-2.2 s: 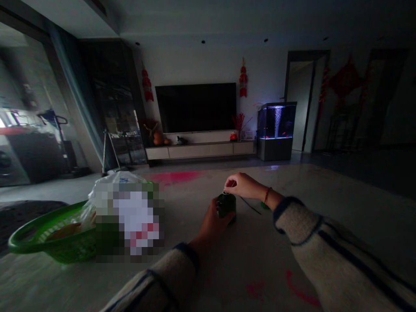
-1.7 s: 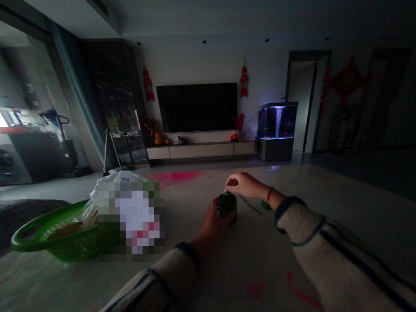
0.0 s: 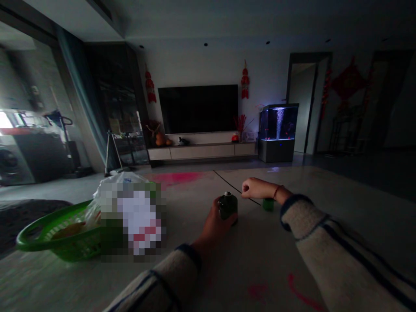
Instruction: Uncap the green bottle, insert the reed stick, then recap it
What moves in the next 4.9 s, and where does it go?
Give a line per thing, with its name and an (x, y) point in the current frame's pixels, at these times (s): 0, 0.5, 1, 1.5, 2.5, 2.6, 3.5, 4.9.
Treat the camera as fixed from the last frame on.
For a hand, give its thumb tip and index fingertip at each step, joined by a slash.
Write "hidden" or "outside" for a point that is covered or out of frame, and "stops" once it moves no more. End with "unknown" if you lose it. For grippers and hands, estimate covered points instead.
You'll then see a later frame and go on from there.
thin black reed stick: (238, 191) (228, 192) (223, 194) (225, 197) (238, 157) (236, 157) (228, 182) (228, 184)
left hand: (236, 215)/(223, 198) (223, 197)/(219, 190) (222, 195)/(223, 194) (224, 195)/(224, 195) (229, 209)/(222, 196) (230, 209)/(223, 196) (230, 209)/(223, 196) (216, 213)/(221, 198)
right hand: (243, 196)/(245, 198) (243, 200)/(242, 201) (238, 202)/(235, 203) (228, 199)/(226, 200) (237, 161)/(236, 163) (235, 163)/(234, 165) (228, 187)/(229, 187) (230, 219)/(225, 200)

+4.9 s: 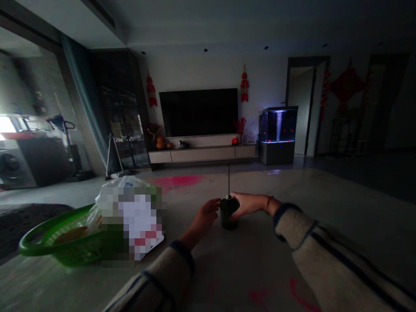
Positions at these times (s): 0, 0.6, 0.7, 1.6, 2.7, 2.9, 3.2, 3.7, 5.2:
green glass bottle: (229, 213) (229, 213) (228, 212) (225, 194) (225, 188) stops
thin black reed stick: (229, 187) (228, 186) (228, 182) (227, 174) (228, 169) (229, 169) (229, 167) (226, 171) (222, 171)
white wick stick: (228, 197) (227, 196) (226, 196) (224, 182) (224, 178) hidden hidden hidden hidden
left hand: (217, 216)/(222, 201) (204, 207)/(208, 201) (203, 207)/(208, 201) (206, 209)/(210, 206) (208, 213)/(213, 212) stops
right hand: (231, 222)/(226, 203) (229, 232)/(225, 209) (228, 230)/(225, 208) (220, 206)/(223, 197) (220, 196)/(225, 190) (217, 185)/(228, 178) (216, 184)/(227, 176) (218, 186)/(224, 181) (218, 185)/(228, 176)

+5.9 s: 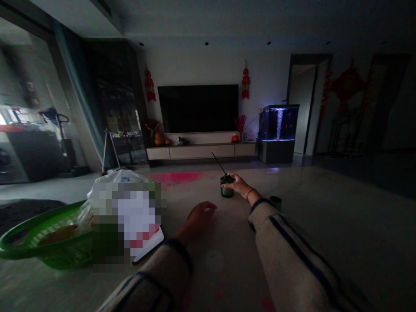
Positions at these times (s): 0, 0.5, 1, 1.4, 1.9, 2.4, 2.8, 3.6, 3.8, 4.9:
left hand: (212, 209)/(216, 209) (212, 210)/(216, 210) (212, 211)/(216, 210) (212, 206)/(213, 204) (210, 205)/(213, 207) (211, 204)/(214, 201) (202, 210)/(218, 188) (207, 211)/(210, 209) stops
right hand: (223, 186)/(227, 176) (225, 195)/(227, 187) (224, 194)/(226, 190) (230, 178)/(236, 181) (241, 197)/(241, 202) (242, 199)/(239, 202) (251, 195)/(233, 186) (224, 172)/(225, 173) stops

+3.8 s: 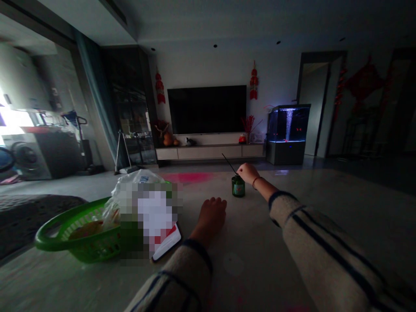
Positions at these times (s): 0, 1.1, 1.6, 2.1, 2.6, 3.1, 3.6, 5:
thin black reed stick: (232, 167) (241, 165) (260, 150) (265, 216) stops
right hand: (238, 172)/(237, 174) (239, 172)/(237, 173) (257, 152)/(254, 148) (243, 170)/(239, 171) (239, 177)/(237, 177) (239, 174)/(239, 176) (236, 173)/(234, 172) (234, 170)/(231, 170)

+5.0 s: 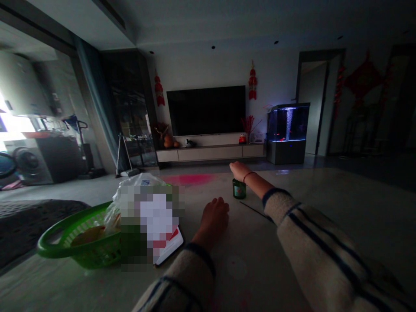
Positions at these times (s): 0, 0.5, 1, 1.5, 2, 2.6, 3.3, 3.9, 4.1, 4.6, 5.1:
green glass bottle: (239, 189) (239, 189) (239, 189) (239, 189) (239, 189) (239, 189) (239, 189) (236, 208) (235, 209) (235, 209) (239, 206)
green bottle cap: (294, 208) (294, 208) (294, 208) (294, 208) (296, 207) (243, 162) (237, 174) (236, 190) (234, 191) (234, 191) (238, 189)
white wick stick: hidden hidden hidden (249, 159) (314, 229) stops
left hand: (225, 214)/(228, 213) (226, 213)/(229, 211) (226, 216)/(229, 214) (227, 214)/(229, 213) (228, 213)/(229, 213) (229, 215)/(229, 215) (228, 216)/(229, 213) (242, 224)/(235, 208) stops
right hand: (235, 172)/(232, 172) (238, 174)/(231, 170) (239, 177)/(234, 173) (249, 154)/(247, 145) (294, 214)/(295, 205) (241, 170)/(242, 161) (234, 189)/(236, 181) (243, 200)/(227, 185) (253, 174)/(239, 181) (255, 174)/(244, 176) (290, 220)/(294, 220)

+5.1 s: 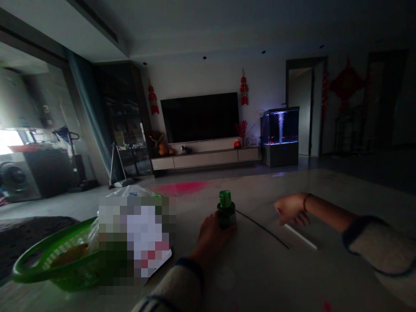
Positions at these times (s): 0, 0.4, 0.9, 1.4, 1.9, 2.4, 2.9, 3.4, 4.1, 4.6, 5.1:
green glass bottle: (229, 214) (232, 211) (238, 206) stops
green bottle cap: (227, 197) (230, 195) (237, 190) stops
thin black reed stick: (263, 227) (263, 227) (262, 219) (263, 218) (272, 223) stops
white wick stick: (300, 236) (264, 223) (257, 209) (265, 216) (277, 218) (277, 218) (277, 218) (277, 218) (277, 218) (277, 218) hidden
right hand: (279, 226)/(283, 225) (259, 218)/(256, 212) (259, 212)/(254, 207) (258, 208)/(258, 207) (264, 210)/(264, 214) (266, 217)/(268, 222) (261, 192)/(262, 198) (255, 207)/(257, 211) (257, 182)/(267, 202) (236, 196)/(240, 182) (233, 207)/(238, 194)

